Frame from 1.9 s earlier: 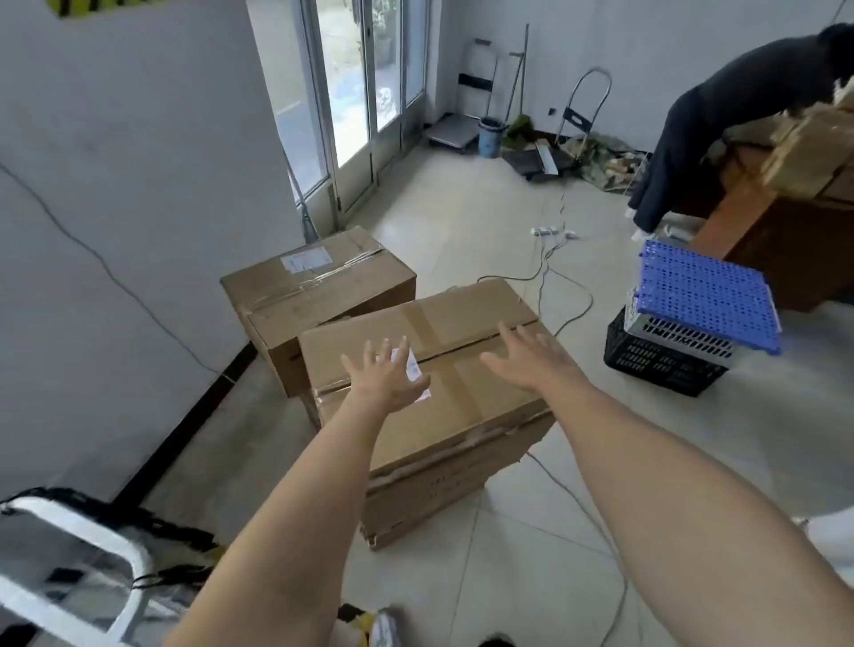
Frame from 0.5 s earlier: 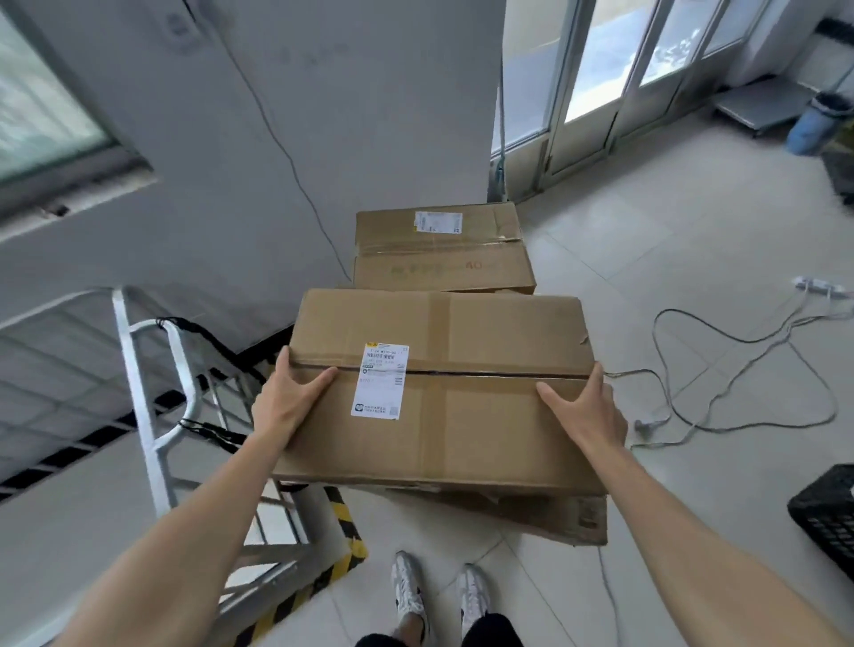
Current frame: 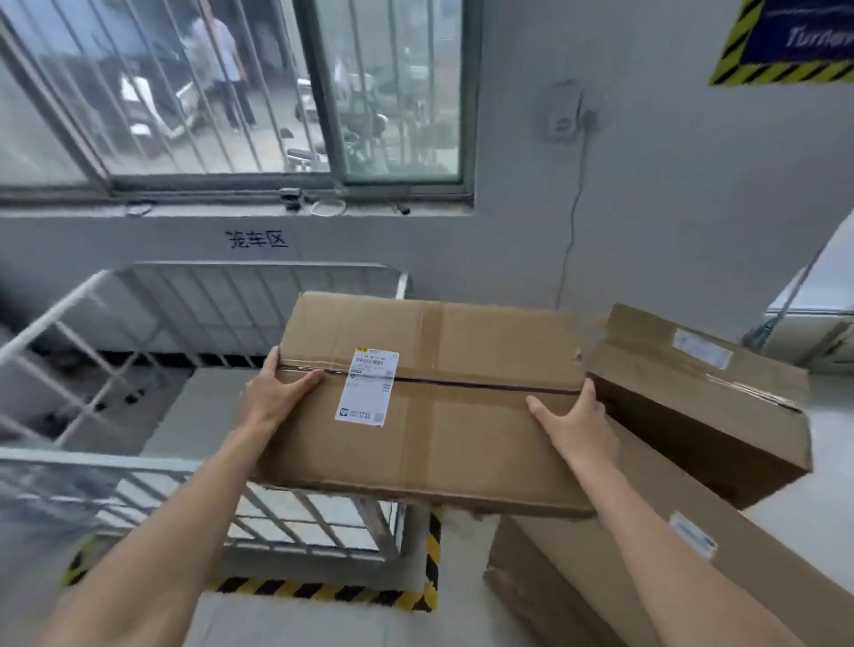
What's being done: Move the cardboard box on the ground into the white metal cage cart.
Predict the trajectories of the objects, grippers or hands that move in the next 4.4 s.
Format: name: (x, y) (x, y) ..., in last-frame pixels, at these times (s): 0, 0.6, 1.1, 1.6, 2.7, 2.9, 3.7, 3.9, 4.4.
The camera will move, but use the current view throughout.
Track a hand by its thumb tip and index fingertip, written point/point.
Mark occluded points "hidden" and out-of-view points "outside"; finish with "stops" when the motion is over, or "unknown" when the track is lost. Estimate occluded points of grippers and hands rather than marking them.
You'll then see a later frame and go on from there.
cardboard box with brown tape and yellow-cornered label: (424, 394) (242, 440) (246, 373) (302, 389) (350, 387) (350, 385) (352, 378) stops
left hand: (324, 370)/(279, 349) (140, 432)/(107, 424) (170, 359)/(141, 358) (256, 380)/(243, 375) (336, 416)/(334, 394) (334, 412)/(332, 390) (327, 356)/(335, 331) (367, 389)/(383, 358) (535, 559)/(562, 507)
right hand: (529, 398)/(588, 379) (326, 427)/(382, 409) (310, 363)/(352, 354) (349, 392)/(381, 387) (364, 418)/(384, 403) (365, 415)/(385, 401) (337, 351)/(366, 339) (387, 392)/(424, 384) (563, 600)/(636, 627)

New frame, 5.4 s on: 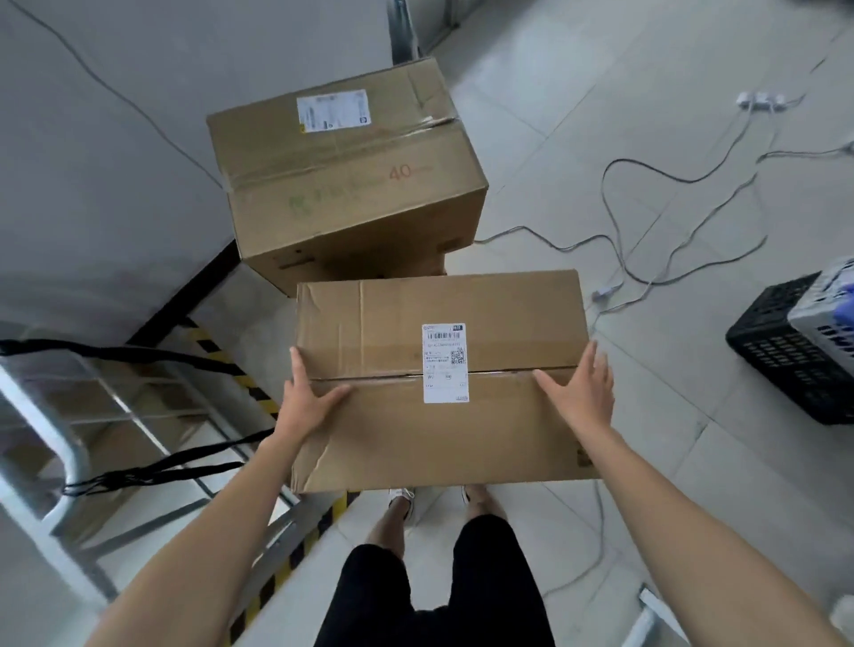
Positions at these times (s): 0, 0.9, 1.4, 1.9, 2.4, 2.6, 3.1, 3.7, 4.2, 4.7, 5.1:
cardboard box with clear tape and centered label: (443, 378) (210, 504) outside outside outside outside (107, 569) (146, 535) (143, 528) stops
left hand: (352, 382)/(292, 349) outside outside outside outside outside (33, 633)/(23, 635) (91, 583)/(65, 595) (2, 636)/outside outside outside
right hand: (536, 370)/(597, 345) (303, 395)/(344, 311) outside/(132, 578) outside outside outside/(10, 515) (140, 521)/(179, 488) (190, 483)/(206, 456) (60, 584)/(69, 532) outside outside

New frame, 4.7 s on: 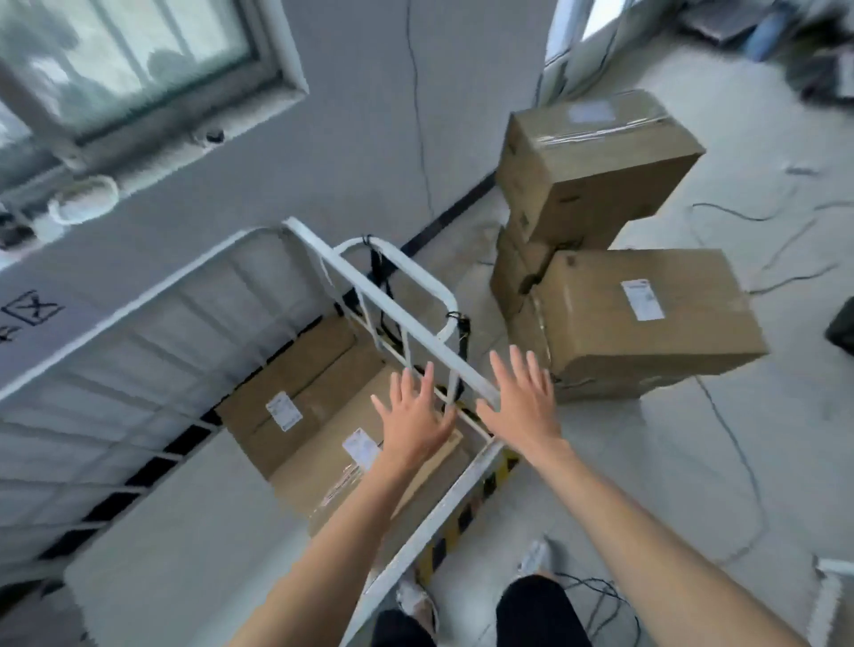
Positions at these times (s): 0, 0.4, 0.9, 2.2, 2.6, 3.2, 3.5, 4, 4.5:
cardboard box with tilted label and corner QR code: (647, 307) (647, 307) (647, 307) (645, 311) (660, 279) (597, 346) (525, 464) (392, 490) (195, 576)
left hand: (453, 403)/(428, 362) (708, 386)/(681, 341) (713, 342)/(685, 312) (605, 287)/(560, 286) (626, 260)/(569, 273) (642, 409)/(563, 461) (531, 604)/outside outside outside
right hand: (479, 396)/(497, 349) (726, 392)/(765, 362) (727, 354)/(755, 327) (724, 293)/(743, 286) (748, 244)/(756, 229) (671, 247)/(647, 209) (599, 346)/(574, 295) (463, 381)/(460, 342) (241, 457)/(256, 426)

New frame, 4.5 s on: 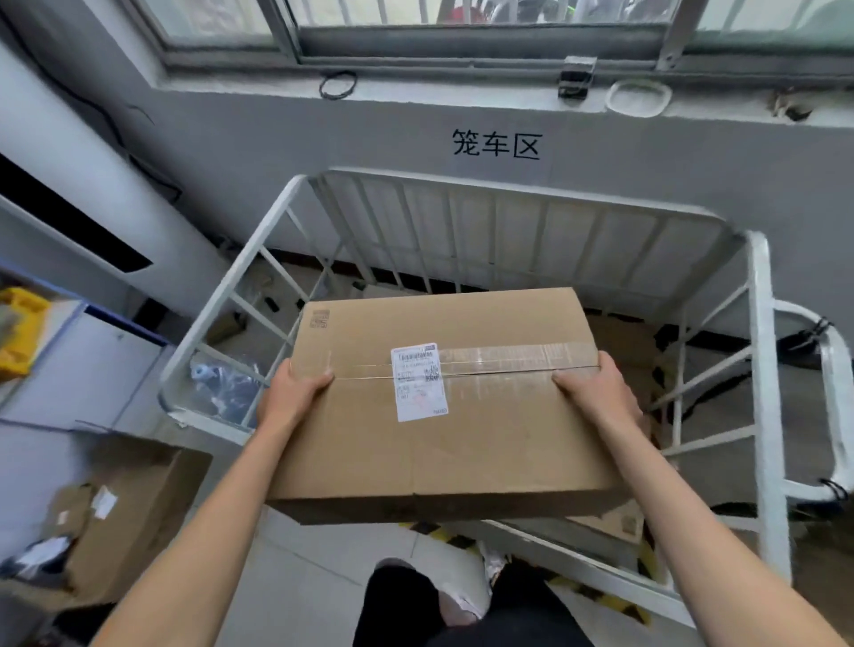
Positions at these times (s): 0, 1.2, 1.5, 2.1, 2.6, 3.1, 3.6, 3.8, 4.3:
cardboard box with tilted label and corner QR code: (447, 387) (406, 359) (402, 359) (424, 313) (441, 319) stops
left hand: (331, 369)/(312, 368) (362, 350)/(349, 343) (375, 377)/(367, 350) (399, 350)/(401, 319) (398, 353)/(407, 327) (430, 365)/(454, 324) outside outside outside
right hand: (557, 370)/(580, 362) (456, 382)/(476, 373) (415, 411)/(440, 391) (439, 355)/(459, 334) (441, 366)/(460, 349) (458, 409)/(506, 408) outside outside outside

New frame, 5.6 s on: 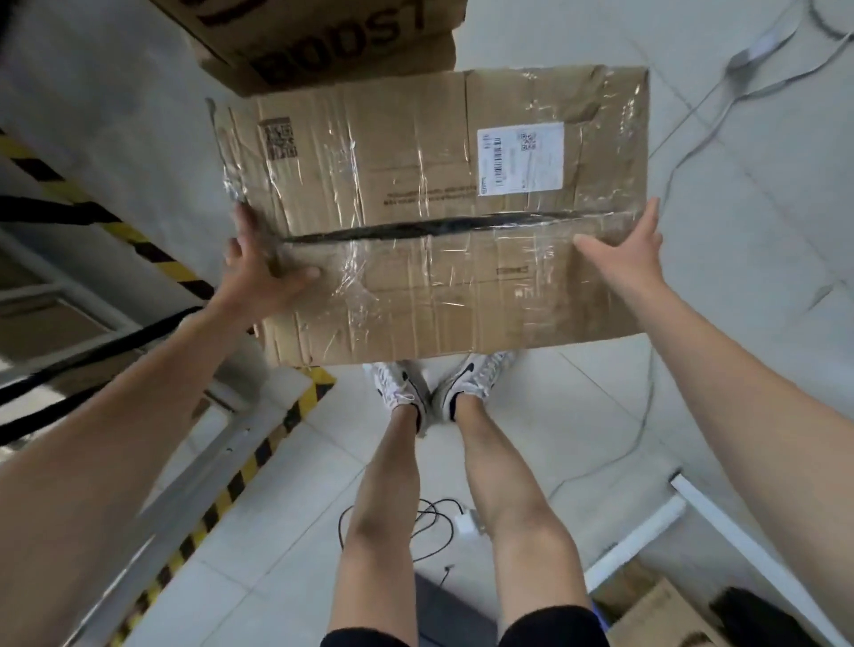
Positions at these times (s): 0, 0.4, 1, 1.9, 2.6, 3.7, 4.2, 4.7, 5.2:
worn cardboard box covered in shiny tape: (438, 220) (445, 261) hidden hidden hidden outside outside outside outside
left hand: (319, 274)/(238, 202) (299, 314)/(206, 258) unknown
right hand: (576, 235)/(653, 200) (622, 274)/(672, 235) unknown

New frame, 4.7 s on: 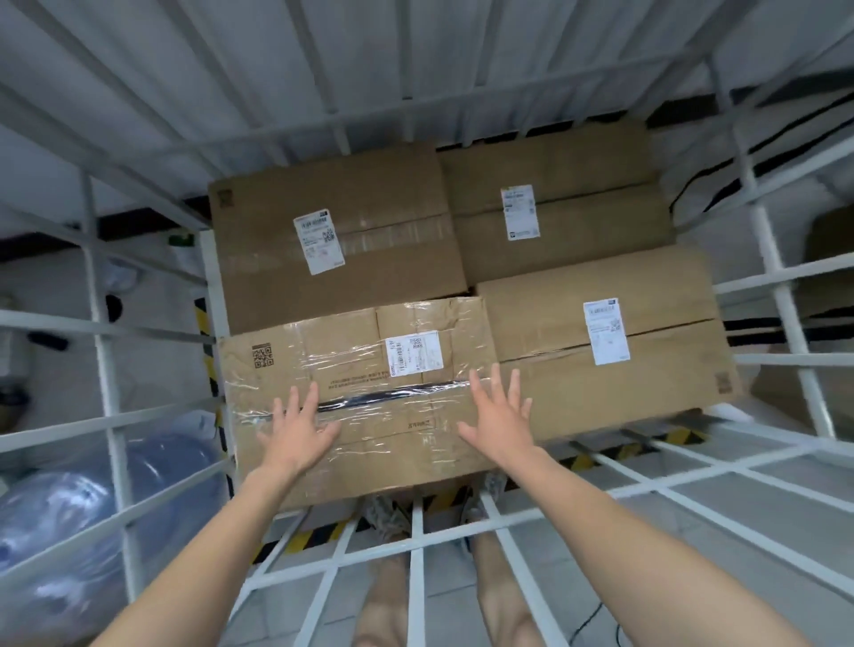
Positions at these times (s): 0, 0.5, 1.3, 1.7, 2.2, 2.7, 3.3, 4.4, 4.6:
left hand: (340, 420)/(312, 381) outside outside outside outside outside outside/(842, 346) unknown
right hand: (454, 421)/(474, 366) outside unknown

